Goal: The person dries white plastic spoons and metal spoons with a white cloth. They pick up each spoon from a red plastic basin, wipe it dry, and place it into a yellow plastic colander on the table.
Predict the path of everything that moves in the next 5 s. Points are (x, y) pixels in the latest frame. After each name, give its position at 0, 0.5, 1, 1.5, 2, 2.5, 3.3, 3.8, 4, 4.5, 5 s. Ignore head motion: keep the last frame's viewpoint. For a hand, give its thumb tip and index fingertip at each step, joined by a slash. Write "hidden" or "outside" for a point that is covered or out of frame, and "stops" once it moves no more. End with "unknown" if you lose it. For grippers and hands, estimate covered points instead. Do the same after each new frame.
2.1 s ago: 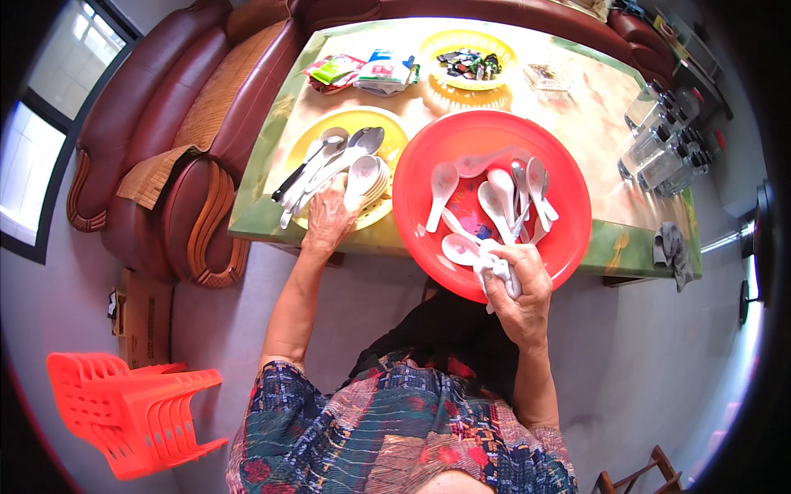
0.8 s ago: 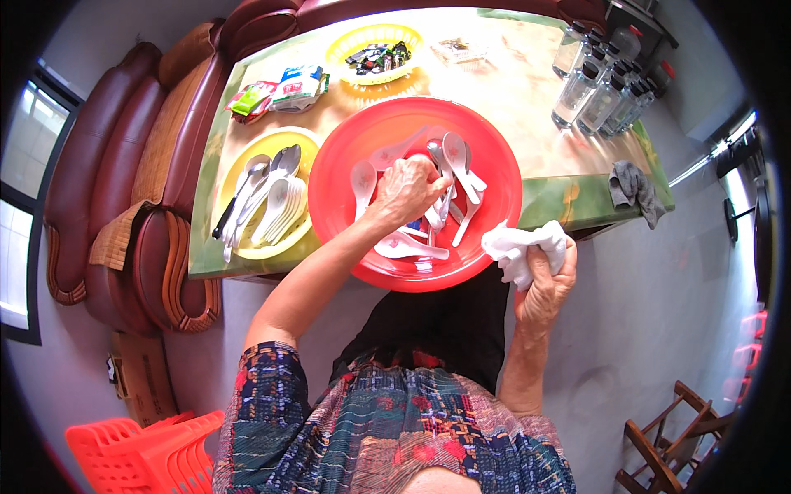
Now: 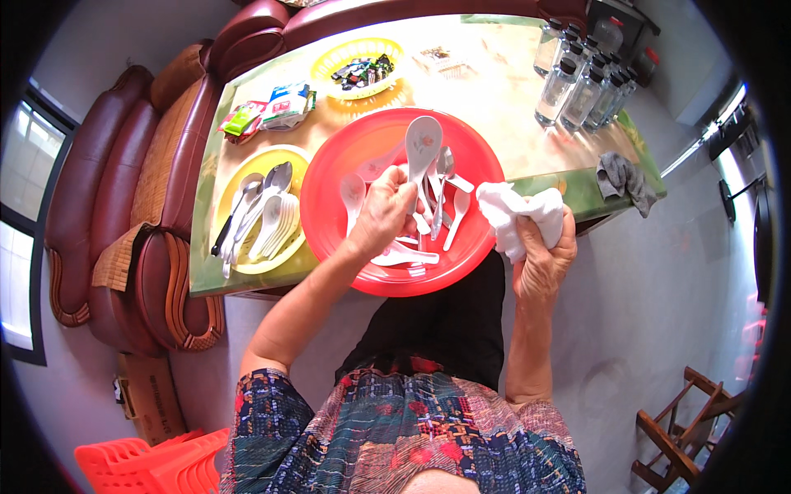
white cloth: (519, 214) (502, 220) (511, 211) (444, 146) (398, 190) (400, 186) (465, 161) (442, 167) (435, 172) (439, 161) (400, 192)
white plastic soup spoon: (420, 153) (391, 156) (400, 144) (408, 165) (397, 156) (406, 159) (398, 175) (410, 200) (415, 199) (423, 202) (389, 215)
left hand: (417, 183)/(417, 191) (368, 184)/(360, 183) (386, 169)/(394, 167) (410, 194)/(417, 198) (389, 199)/(404, 194) (378, 190)/(409, 218) (399, 203)/(404, 190) (419, 221)/(415, 194) (417, 218)/(430, 206) (429, 230)/(436, 207) (362, 198)/(417, 189)
right hand: (523, 213)/(540, 202) (502, 220)/(520, 208) (508, 211)/(528, 200) (440, 158)/(457, 135) (408, 214)/(400, 181) (415, 205)/(398, 171) (459, 176)/(463, 144) (438, 168)/(438, 144) (431, 182)/(432, 153) (428, 157)/(432, 144) (396, 235)/(405, 190)

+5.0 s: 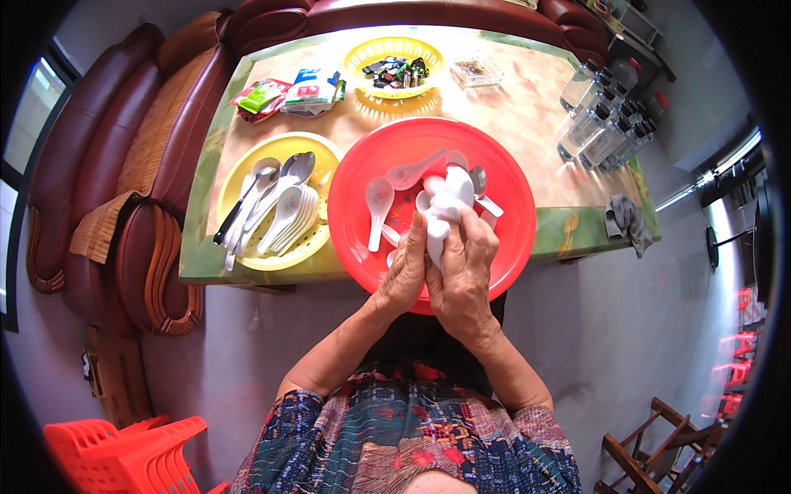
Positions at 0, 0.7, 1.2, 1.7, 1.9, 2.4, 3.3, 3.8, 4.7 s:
white cloth: (447, 210) (476, 200) (485, 218) (446, 240) (450, 261) (424, 194) (427, 204) (444, 203) (441, 194)
white plastic soup spoon: (436, 232) (454, 189) (462, 183) (425, 190) (423, 200) (430, 224) (441, 266) (438, 197) hidden
left hand: (410, 209)/(457, 207) (448, 217)/(455, 195) (447, 209)/(440, 168) (424, 182)/(431, 168) (404, 174)/(424, 164) (410, 195)/(444, 184) (399, 196)/(451, 187) (421, 202)/(442, 186) (437, 216)/(453, 207)
right hand: (433, 252)/(455, 210) (483, 198)/(466, 186) (469, 214)/(465, 196) (437, 254)/(445, 230) (454, 271)/(456, 249) (412, 222)/(437, 178) (437, 218)/(436, 193) (445, 220)/(452, 212) (447, 179)/(436, 173)

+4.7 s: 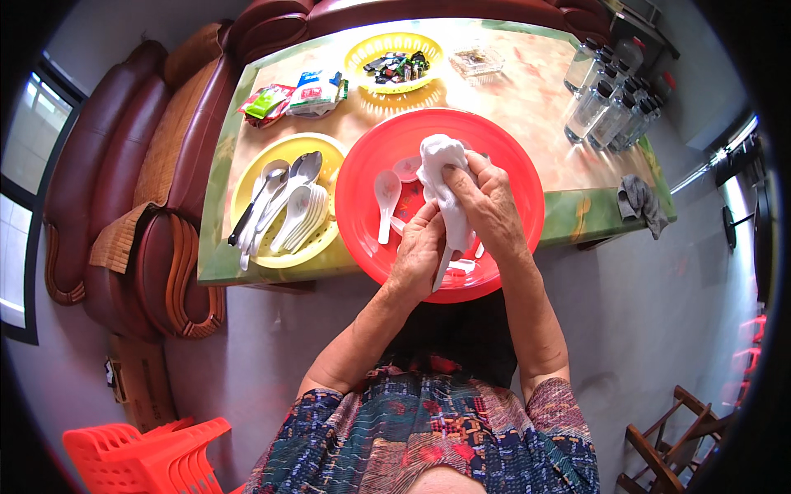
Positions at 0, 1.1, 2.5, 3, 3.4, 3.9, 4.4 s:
white cloth: (444, 183) (429, 197) (482, 201) (440, 269) (463, 261) (471, 258) (525, 234)
white plastic soup spoon: hidden hidden (447, 213) (385, 197) (289, 204) (296, 204) (297, 206)
left hand: (443, 206)/(459, 196) (438, 220)/(462, 208) (451, 202)/(457, 174) (385, 178)/(388, 157) (290, 198)/(272, 191) (298, 198)/(289, 184) (427, 209)/(418, 207)
right hand: (448, 167)/(438, 163) (448, 196)/(448, 169) (469, 200)/(476, 185) (431, 276)/(425, 256) (451, 262)/(452, 239) (461, 258)/(463, 233) (532, 221)/(529, 208)

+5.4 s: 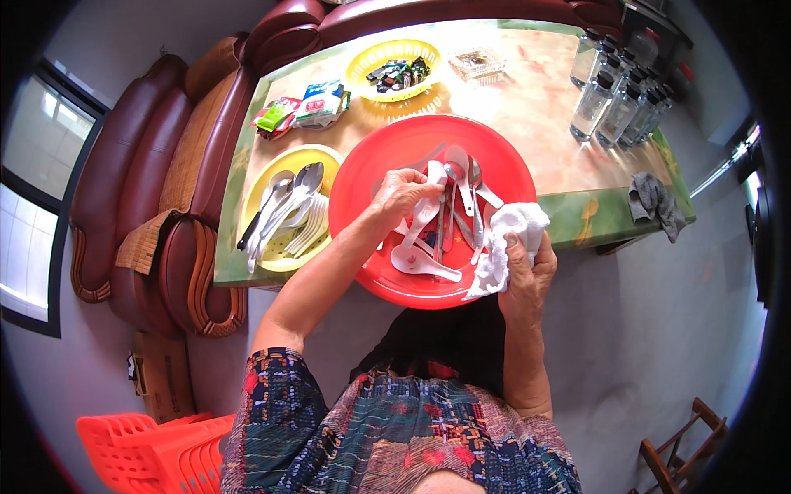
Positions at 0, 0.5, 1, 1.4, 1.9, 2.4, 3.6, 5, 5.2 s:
white cloth: (509, 242) (508, 235) (483, 211) (456, 188) (455, 195) (471, 181) (457, 173) (470, 206) (460, 207)
white plastic soup spoon: (434, 177) (428, 185) (439, 194) (435, 217) (436, 205) (437, 194) (432, 213) (438, 208) (428, 200)
left hand: (440, 188)/(431, 190) (416, 201)/(427, 191) (426, 223)/(442, 206) (436, 226)/(448, 212) (438, 225)/(451, 211) (434, 205)/(436, 181) (425, 211)/(443, 218) (434, 220)/(451, 226) (425, 215)/(443, 212)
right hand: (510, 235)/(510, 222) (506, 231)/(517, 212) (498, 205)/(514, 170) (457, 191)/(463, 161) (451, 203)/(451, 173) (471, 170)/(467, 155) (457, 175)/(460, 155) (461, 207)/(459, 189) (450, 209)/(454, 184)

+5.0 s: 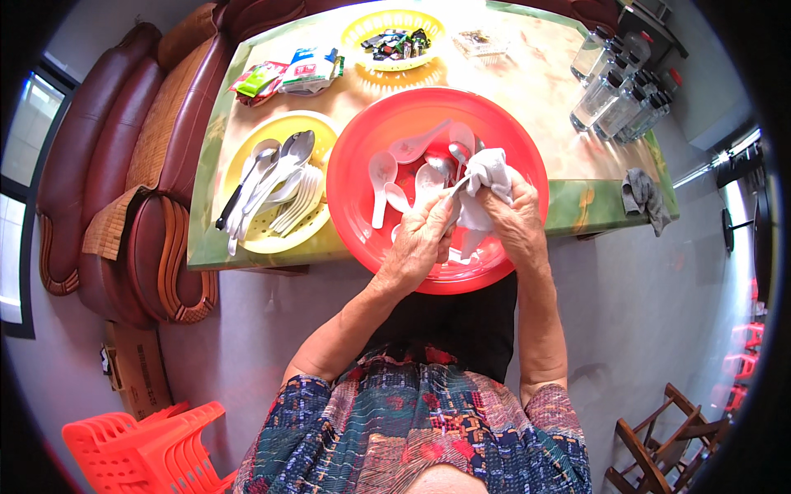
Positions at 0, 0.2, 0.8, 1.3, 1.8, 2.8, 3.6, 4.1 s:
white cloth: (483, 188) (473, 188) (456, 243) (462, 167) (445, 219) (446, 222) (468, 241) (478, 183)
white plastic soup spoon: (457, 188) (447, 179) (439, 188) (439, 203) (446, 181) (447, 180) (459, 186) (457, 219)
left hand: (448, 200)/(463, 207) (439, 194)/(455, 192) (421, 192)/(438, 200) (431, 192)/(449, 191) (416, 186)/(442, 181) (400, 186)/(450, 184) (435, 196)/(458, 195) (452, 205)/(470, 197)
right hand: (475, 188)/(472, 168) (463, 189)/(467, 163) (461, 257)/(473, 245) (453, 190)/(469, 154) (446, 237)/(444, 206) (443, 236)/(439, 207) (470, 248)/(467, 218) (466, 190)/(468, 164)

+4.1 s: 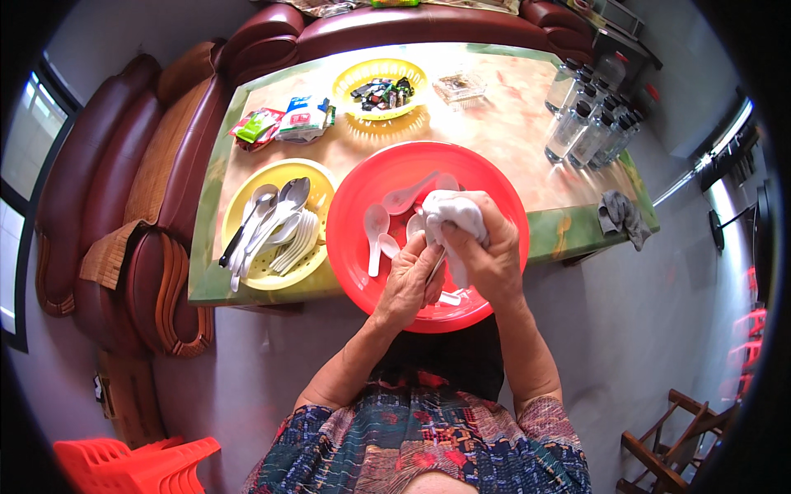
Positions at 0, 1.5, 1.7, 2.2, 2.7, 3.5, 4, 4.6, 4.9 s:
white cloth: (454, 220) (451, 204) (448, 212) (446, 241) (426, 238) (437, 265) (455, 260) (487, 258) (488, 259)
white plastic soup spoon: (439, 253) hidden (421, 209) (426, 205) (399, 210) (279, 206) (287, 218) (284, 225) (284, 225)
white plastic soup spoon: (403, 233) (403, 233) (403, 233) (403, 233) (403, 233) (403, 233) (403, 233) (421, 231) (413, 235)
left hand: (433, 242)/(450, 234) (419, 239)/(436, 235) (410, 230)/(422, 209) (422, 222)/(409, 189) (402, 214)/(393, 183) (287, 209)/(273, 195) (286, 214)/(277, 194) (417, 265)/(397, 251) (400, 251)/(380, 246)
right hand: (444, 227)/(444, 204) (450, 208)/(459, 181) (436, 222)/(457, 194) (429, 253)/(433, 230) (419, 255)/(422, 224) (437, 277)/(431, 254) (450, 268)/(455, 242) (484, 250)/(492, 236) (485, 250)/(493, 236)

